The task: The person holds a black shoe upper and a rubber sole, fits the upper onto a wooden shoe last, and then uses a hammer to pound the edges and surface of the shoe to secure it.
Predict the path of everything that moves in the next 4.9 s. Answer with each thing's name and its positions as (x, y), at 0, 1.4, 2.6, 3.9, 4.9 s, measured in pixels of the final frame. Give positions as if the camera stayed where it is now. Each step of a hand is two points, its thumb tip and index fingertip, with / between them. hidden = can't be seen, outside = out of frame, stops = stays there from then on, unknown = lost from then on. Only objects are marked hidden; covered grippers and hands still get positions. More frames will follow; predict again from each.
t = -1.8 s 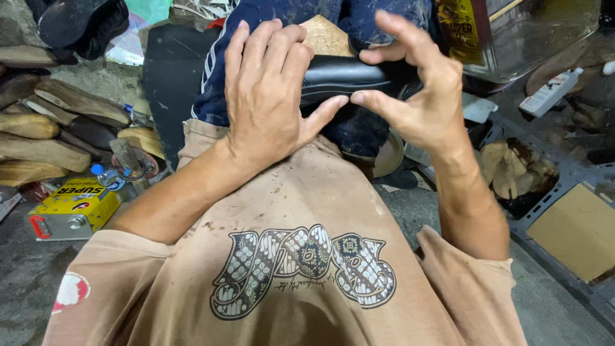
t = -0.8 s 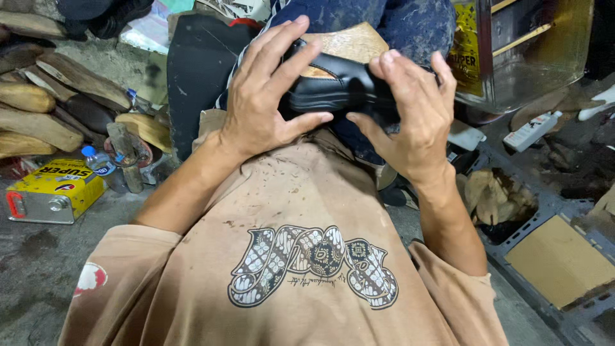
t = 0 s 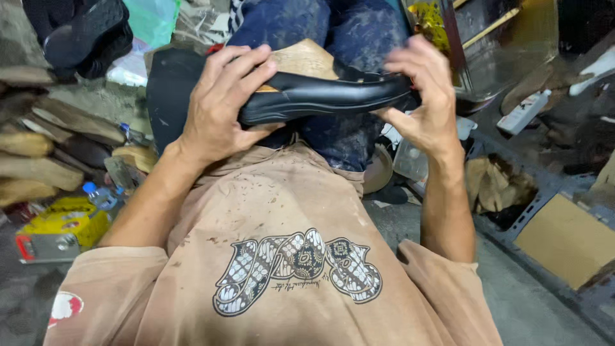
black shoe on wooden last: (322, 86) (350, 107) (300, 68) (304, 71) (314, 68)
left hand: (286, 118)/(272, 64) (366, 152)/(380, 90) (278, 128)/(253, 83) (281, 128)/(259, 82) (277, 113)/(264, 62)
right hand: (370, 103)/(387, 65) (359, 154)/(405, 152) (310, 115)/(335, 81) (310, 143)/(374, 27) (363, 100)/(393, 53)

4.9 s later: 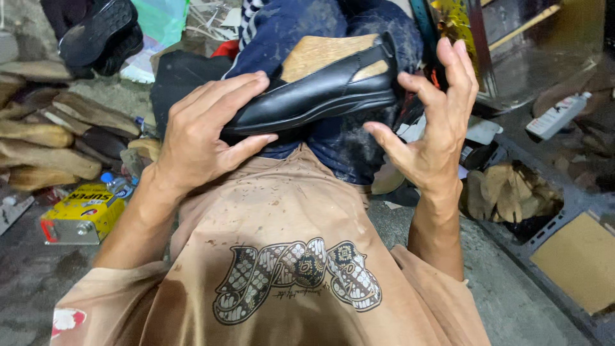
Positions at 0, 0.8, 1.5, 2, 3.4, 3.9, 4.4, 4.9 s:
black shoe on wooden last: (317, 88) (305, 90) (302, 96) (310, 86) (327, 131) (338, 105) (314, 130) (314, 130)
left hand: (277, 133)/(264, 82) (276, 132)/(265, 75) (278, 134)/(268, 84) (271, 134)/(260, 83) (338, 160)/(359, 120) (339, 136)/(355, 66) (288, 106)/(284, 52) (123, 55)/(76, 2)
right hand: (368, 123)/(404, 75) (318, 117)/(339, 89) (308, 118)/(327, 31) (395, 119)/(483, 46) outside outside outside outside

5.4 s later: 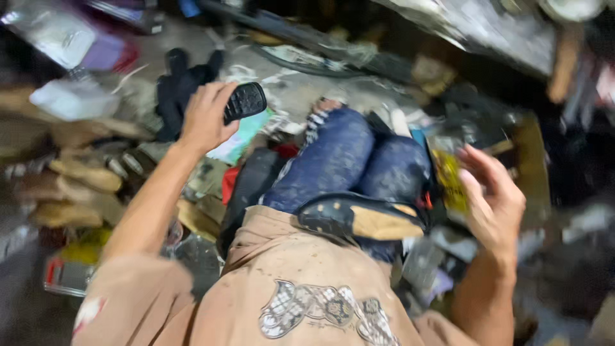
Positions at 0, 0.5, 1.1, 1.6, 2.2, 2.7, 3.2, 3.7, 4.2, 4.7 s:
black shoe on wooden last: (363, 219) (377, 228) (393, 238) (389, 239) (382, 202) (393, 177) (391, 182) (398, 179) (398, 179) (379, 163)
black rubber sole: (231, 104) (424, 238) (506, 165) (481, 158) hidden hidden (507, 200) stops
left hand: (235, 123)/(235, 84) (427, 291)/(461, 296) (388, 259)/(412, 214) (370, 267)/(420, 224) (400, 198)/(392, 169) (401, 162)/(407, 155) (401, 170)/(400, 150) (404, 167)/(403, 146) (406, 165)/(405, 139) (381, 156)/(372, 131)
right hand: (463, 172)/(468, 150) (451, 242)/(408, 237) (482, 182)/(516, 163) (466, 173)/(495, 155) (543, 57)/(550, 57) unknown

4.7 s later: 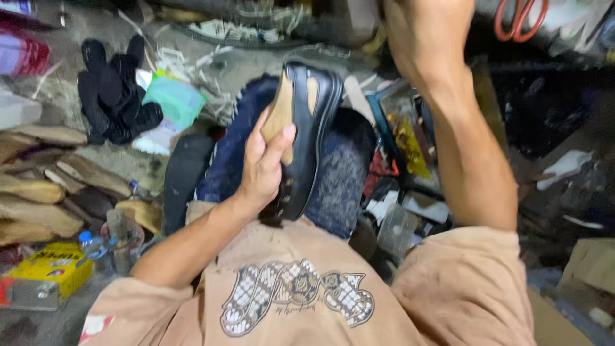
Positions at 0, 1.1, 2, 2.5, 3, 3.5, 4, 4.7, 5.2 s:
black shoe on wooden last: (301, 137) (324, 160) stops
cobbler's hammer: hidden (379, 254) (381, 242) (382, 243) (378, 242) (387, 227) (379, 234) (377, 236) (385, 217)
left hand: (291, 128)/(287, 102) (316, 141)/(318, 138) (318, 145)/(319, 142) (316, 144)/(319, 140) (318, 147)/(322, 142) (317, 148)/(319, 135) (315, 150)/(316, 135) (310, 156)/(308, 134) (313, 159)/(310, 137)

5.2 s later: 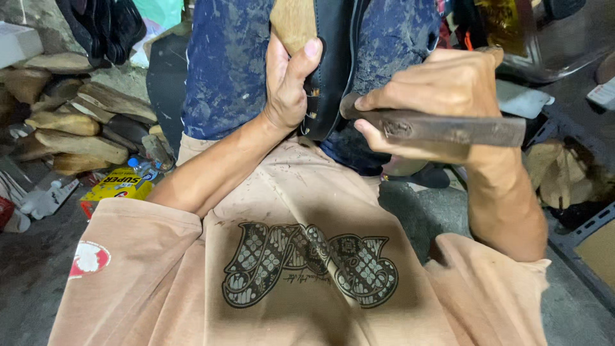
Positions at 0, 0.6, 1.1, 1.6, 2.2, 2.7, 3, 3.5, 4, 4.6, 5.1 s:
black shoe on wooden last: (327, 50) (319, 47) (324, 46) (319, 45) (323, 50) (324, 43) (327, 43) (326, 56) (321, 60) (324, 57) (319, 81)
cobbler's hammer: (423, 128) (407, 149) (420, 102) (415, 134) (423, 91) (425, 117) (423, 115) (432, 133) (413, 135) (427, 100) (423, 137)
left hand: (310, 44)/(307, 6) (300, 43)/(306, 6) (308, 47)/(310, 9) (303, 50)/(308, 9) (308, 52)/(313, 15) (305, 52)/(312, 12) (307, 53)/(315, 15) (299, 71)/(285, 6) (296, 59)/(290, 13) (303, 62)/(292, 15) (315, 50)/outside
right hand: (354, 120)/(362, 112) (358, 125)/(366, 109) (351, 103)/(362, 99) (366, 111)/(373, 96) (351, 95)/(363, 86) (371, 97)/(379, 81) (368, 97)/(375, 85) (354, 131)/(359, 109) (368, 111)/(380, 92) (370, 83)/(372, 73) (375, 111)/(384, 95)

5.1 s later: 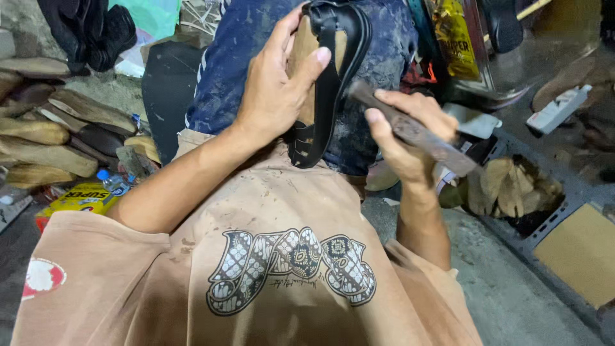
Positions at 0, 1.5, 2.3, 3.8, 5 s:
black shoe on wooden last: (325, 82) (327, 80) (377, 39) (384, 63) (352, 59)
cobbler's hammer: (415, 131) (426, 119) (557, 133) (469, 149) (435, 166)
left hand: (324, 53)/(309, 8) (327, 70)/(319, 29) (373, 63)/(400, 1) (385, 49)/(386, 51) (356, 98)/(358, 97)
right hand: (373, 109)/(380, 95) (383, 80)/(390, 75) (503, 105)/(515, 86) (428, 115)/(442, 102) (400, 135)/(408, 126)

